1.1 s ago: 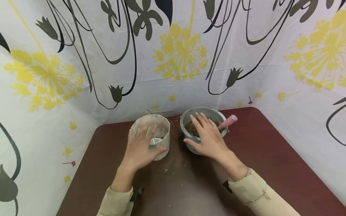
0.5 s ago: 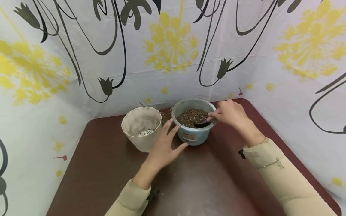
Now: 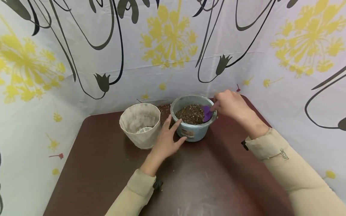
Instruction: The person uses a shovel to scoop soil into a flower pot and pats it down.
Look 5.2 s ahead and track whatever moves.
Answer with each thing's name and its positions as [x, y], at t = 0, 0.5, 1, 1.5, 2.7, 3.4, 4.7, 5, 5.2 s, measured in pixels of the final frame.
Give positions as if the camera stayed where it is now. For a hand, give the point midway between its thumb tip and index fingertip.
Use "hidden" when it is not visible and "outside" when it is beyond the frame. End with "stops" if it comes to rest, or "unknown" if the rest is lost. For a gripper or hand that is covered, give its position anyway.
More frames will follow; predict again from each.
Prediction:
small purple shovel with pink handle: [210, 110] [204, 111] [201, 114] [201, 116] [205, 107] [176, 104] [157, 110] [175, 105] [193, 103]
left hand: [187, 128] [189, 123] [189, 123] [189, 123] [179, 115] [141, 126] [146, 124] [162, 122] [172, 120]
right hand: [217, 107] [216, 110] [208, 114] [208, 114] [214, 106] [185, 101] [170, 110] [186, 103] [205, 102]

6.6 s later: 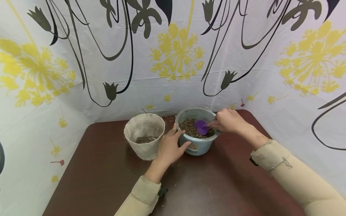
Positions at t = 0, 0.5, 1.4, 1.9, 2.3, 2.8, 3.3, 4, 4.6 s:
small purple shovel with pink handle: [207, 126] [206, 129] [201, 129] [204, 128] [209, 124] [212, 126] [209, 118] [176, 115] [160, 121]
right hand: [217, 126] [220, 128] [208, 127] [212, 127] [218, 124] [222, 125] [218, 117] [185, 115] [171, 124]

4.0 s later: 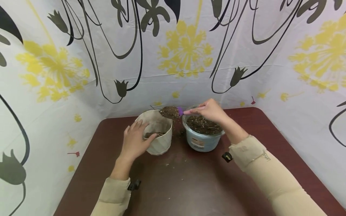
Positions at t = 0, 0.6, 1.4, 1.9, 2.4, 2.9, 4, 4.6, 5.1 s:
small purple shovel with pink handle: [183, 112] [167, 118] [188, 111] [215, 112] [220, 113] [218, 118] [216, 128] [216, 124] [219, 122]
left hand: [155, 129] [149, 135] [170, 129] [196, 132] [198, 133] stops
right hand: [192, 112] [178, 121] [199, 110] [224, 110] [227, 114] [226, 116] [223, 125] [225, 122] [228, 121]

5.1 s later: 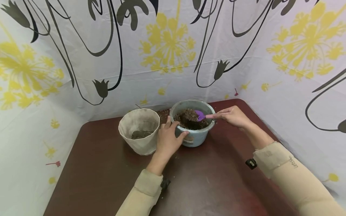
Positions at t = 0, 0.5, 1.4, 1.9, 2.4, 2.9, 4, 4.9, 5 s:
small purple shovel with pink handle: [205, 116] [205, 116] [171, 107] [156, 117] [157, 118] [182, 109] [197, 117] [200, 123] [199, 122]
left hand: [187, 127] [188, 127] [147, 125] [136, 134] [137, 134] [163, 127] [188, 129] stops
right hand: [214, 115] [215, 115] [180, 106] [165, 116] [166, 120] [192, 110] [206, 116] [208, 123] [206, 123]

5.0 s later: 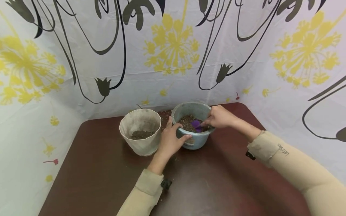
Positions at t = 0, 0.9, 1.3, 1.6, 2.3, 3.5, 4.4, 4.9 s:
small purple shovel with pink handle: [201, 125] [200, 125] [203, 120] [208, 121] [208, 120] [196, 114] [160, 120] [154, 121]
left hand: [190, 132] [190, 132] [190, 132] [190, 132] [190, 132] [163, 124] [139, 134] [139, 136]
right hand: [208, 125] [208, 123] [211, 119] [217, 120] [218, 120] [205, 113] [166, 119] [162, 123]

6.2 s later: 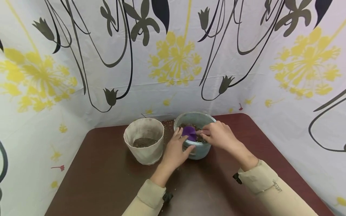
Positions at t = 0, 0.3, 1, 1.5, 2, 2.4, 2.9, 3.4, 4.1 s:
small purple shovel with pink handle: [196, 133] [197, 133] [208, 128] [207, 123] [206, 134] [202, 137] [199, 136] [200, 132] [209, 128]
right hand: [205, 133] [206, 132] [222, 129] [214, 124] [216, 135] [209, 135] [207, 133] [210, 131] [219, 128]

